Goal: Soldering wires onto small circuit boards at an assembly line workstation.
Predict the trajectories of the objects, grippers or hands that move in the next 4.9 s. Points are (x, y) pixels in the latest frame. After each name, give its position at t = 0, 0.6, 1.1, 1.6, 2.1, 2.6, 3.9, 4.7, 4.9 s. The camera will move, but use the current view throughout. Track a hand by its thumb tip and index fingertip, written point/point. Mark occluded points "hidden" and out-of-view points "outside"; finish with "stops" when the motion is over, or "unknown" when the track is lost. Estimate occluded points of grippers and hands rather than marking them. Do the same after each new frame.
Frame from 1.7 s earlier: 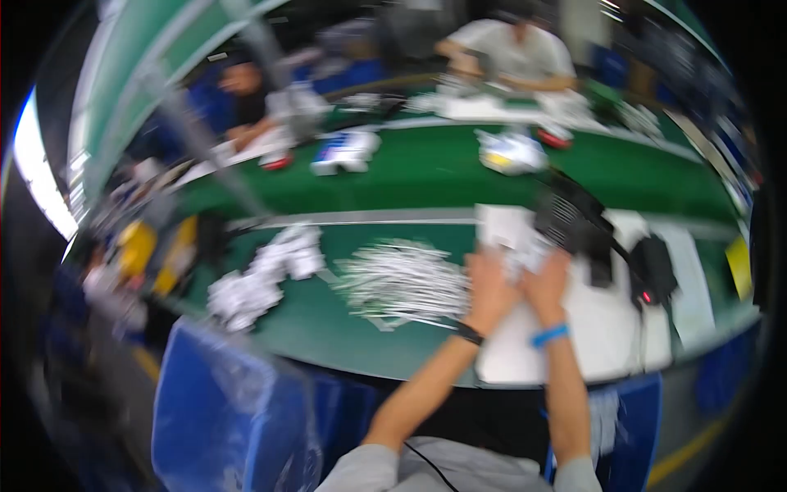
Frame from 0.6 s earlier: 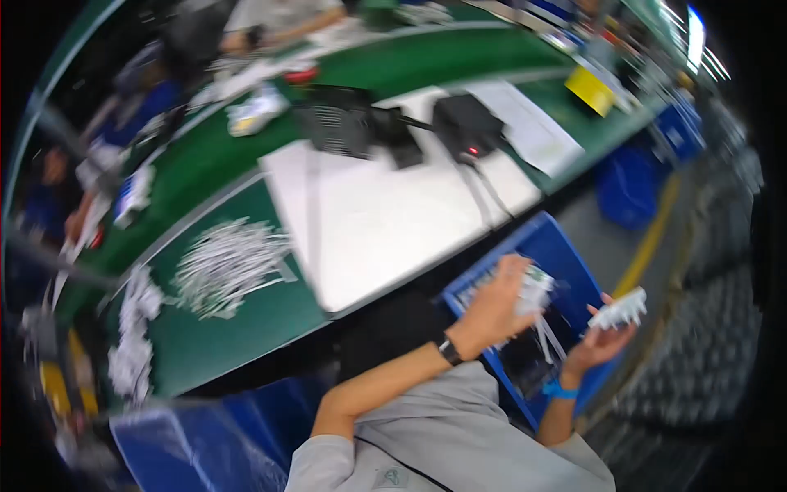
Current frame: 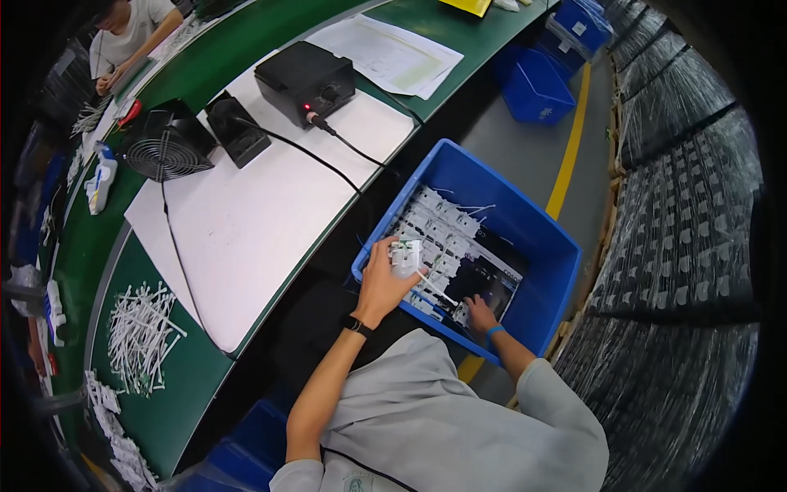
white plastic housing with wired circuit board: (406, 257) (411, 258) (420, 259) (471, 282) (458, 298) (457, 297) hidden hidden hidden
left hand: (424, 271)/(397, 239) (426, 271)/(402, 239) (438, 269)/(411, 241) (447, 289)/(427, 273) (438, 299)/(427, 285) (441, 295)/(430, 285) (79, 367)/(69, 374) (116, 402)/(101, 407) (107, 399)/(92, 405)
right hand: (470, 319)/(465, 297) (446, 317)/(446, 303) (453, 293)/(452, 281) (471, 281)/(474, 276) (460, 298)/(472, 292) (461, 295)/(473, 289) (112, 375)/(110, 367) (114, 361)/(114, 354) (95, 357)/(97, 351)

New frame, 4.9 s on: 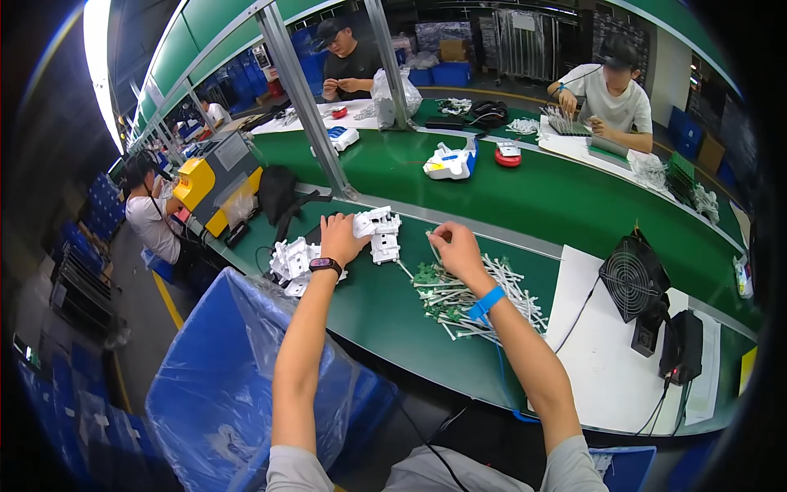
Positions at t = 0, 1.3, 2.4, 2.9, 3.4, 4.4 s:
white plastic housing: (366, 224) (503, 297) (591, 328) (590, 350) (585, 351) (584, 354)
small green circuit board with white wire: (435, 251) (549, 311) (604, 321) (597, 348) (594, 352) (592, 356)
black soldering iron: (659, 331) (659, 331) (659, 331) (680, 342) (647, 357) (635, 371)
left hand: (366, 236)/(350, 213) (515, 273)/(504, 287) (601, 325)/(598, 304) (592, 355)/(594, 330) (572, 367)/(589, 346) (564, 367)/(587, 358)
right hand: (430, 235)/(434, 236) (522, 277)/(522, 276) (641, 339)/(648, 343) (678, 337)/(680, 337) (646, 364)/(651, 354) (632, 365)/(632, 367)

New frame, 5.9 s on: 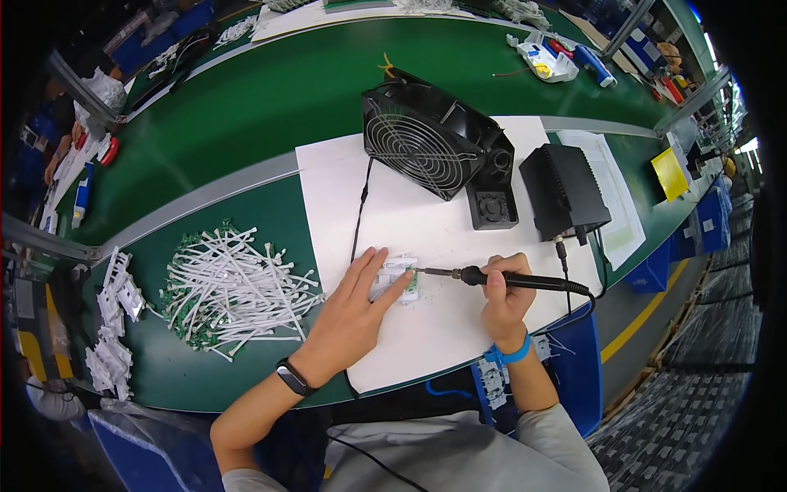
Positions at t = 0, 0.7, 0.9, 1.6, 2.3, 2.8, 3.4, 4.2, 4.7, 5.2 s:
white plastic housing: (397, 279) (394, 274) (395, 274) (395, 273) (413, 254) (409, 266) (412, 265) (412, 264) (413, 265) hidden
small green circuit board with white wire: (411, 279) (406, 275) (406, 275) (407, 275) (415, 236) (416, 242) (418, 241) (420, 242) (419, 242) hidden
black soldering iron: (494, 278) (499, 290) (500, 289) (501, 283) (532, 266) (493, 284) (478, 278) (475, 275) (497, 280) (495, 282)
left hand: (369, 308)/(406, 275) (357, 302)/(404, 271) (360, 300)/(403, 272) (363, 299)/(402, 270) (422, 281)/(401, 245) (417, 302)/(410, 270) (417, 301)/(412, 268) (419, 302)/(414, 269) (406, 304)/(410, 272) unknown
right hand: (487, 268)/(488, 271) (484, 279)/(485, 283) (477, 281)/(478, 284) (485, 274)/(485, 279) (513, 256)/(516, 244) (477, 267)/(484, 262) (466, 266)/(472, 259) (472, 260)/(474, 258) (496, 262)/(496, 261) (493, 261)/(496, 263)

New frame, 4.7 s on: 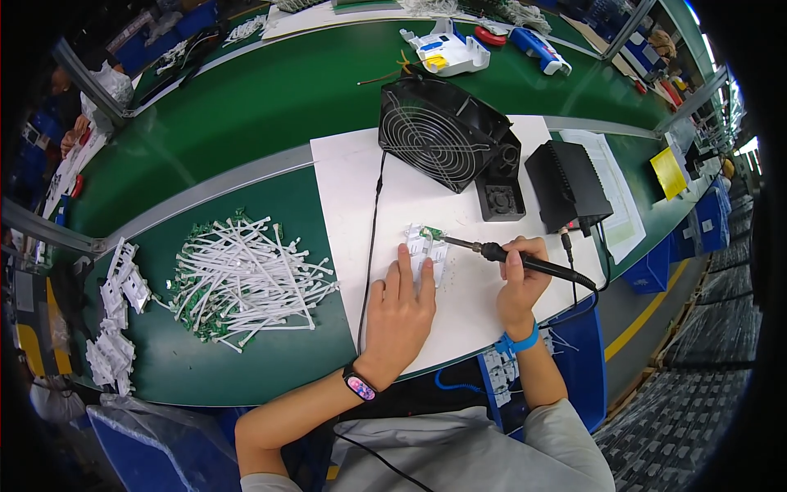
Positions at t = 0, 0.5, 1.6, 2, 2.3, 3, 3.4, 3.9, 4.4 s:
white plastic housing: (427, 253) hidden (426, 254) (427, 254) (425, 262) (261, 205) (155, 238) stops
small green circuit board with white wire: (432, 232) hidden (431, 234) (434, 234) (432, 240) (236, 255) (163, 262) (162, 273) (162, 273)
black soldering iron: (514, 257) (514, 259) (551, 245) (540, 160) (528, 163) (517, 155) stops
right hand: (506, 250)/(507, 249) (504, 248)/(506, 251) (554, 234)/(549, 235) (525, 150)/(527, 155) (510, 153)/(514, 148) (501, 206)/(504, 218) (486, 211)/(490, 226) (316, 321)/(324, 314) (232, 327)/(227, 317)

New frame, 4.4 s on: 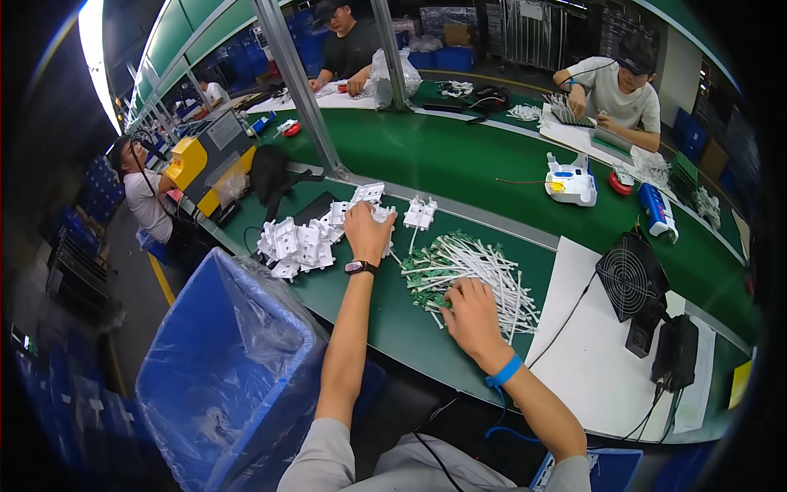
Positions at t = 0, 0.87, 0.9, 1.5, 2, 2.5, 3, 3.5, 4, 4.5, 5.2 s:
white plastic housing: (382, 215) (475, 219) (475, 219) (486, 278) (490, 303) (497, 296) (506, 320) (511, 334) (537, 318) (563, 292) (575, 350)
small green circuit board with white wire: hidden (534, 261) (536, 260) (520, 269) (513, 283) (533, 291) (533, 306) (533, 322) (565, 340) (579, 306) (588, 347)
left hand: (392, 215)/(372, 210) (477, 228)/(461, 218) (474, 226)/(462, 218) (493, 228)/(512, 276) (514, 268)/(506, 309) (512, 258)/(514, 304) (533, 296)/(519, 334) (539, 318)/(519, 352) (544, 312)/(544, 310) (572, 289)/(564, 287) (583, 346)/(592, 331)
right hand: (446, 309)/(451, 300) (541, 238)/(543, 234) (545, 238)/(546, 234) (523, 279)/(533, 263) (520, 294)/(524, 280) (543, 299)/(540, 292) (539, 309)/(533, 309) (534, 323)/(530, 316) (555, 311)/(552, 314) (578, 330)/(579, 319) (655, 321)/(666, 315)

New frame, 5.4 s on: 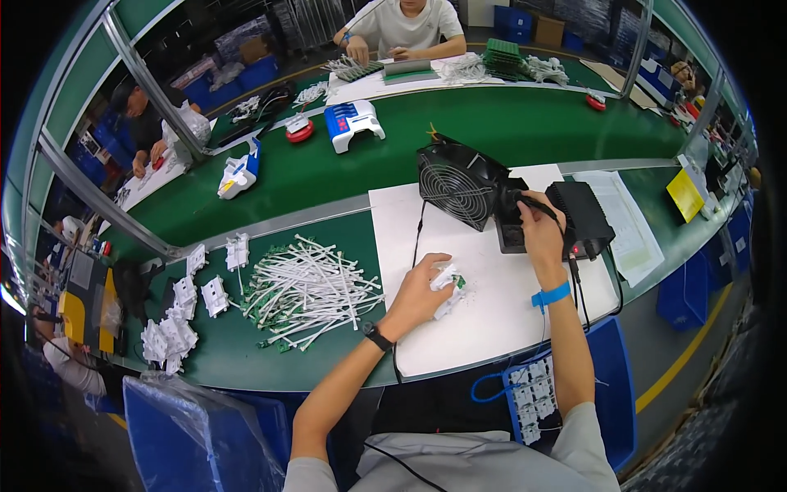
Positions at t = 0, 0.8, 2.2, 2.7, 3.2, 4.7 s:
black soldering iron: (532, 203) (523, 268) (515, 280) stops
left hand: (450, 285)/(449, 257) (433, 310)/(444, 283) (431, 316)/(450, 292) (431, 315)/(450, 293) unknown
right hand: (522, 201)/(525, 194) (512, 262)/(516, 263) (501, 279)/(505, 276) (506, 279)/(508, 276) (504, 277)/(507, 276) (501, 281)/(502, 281)

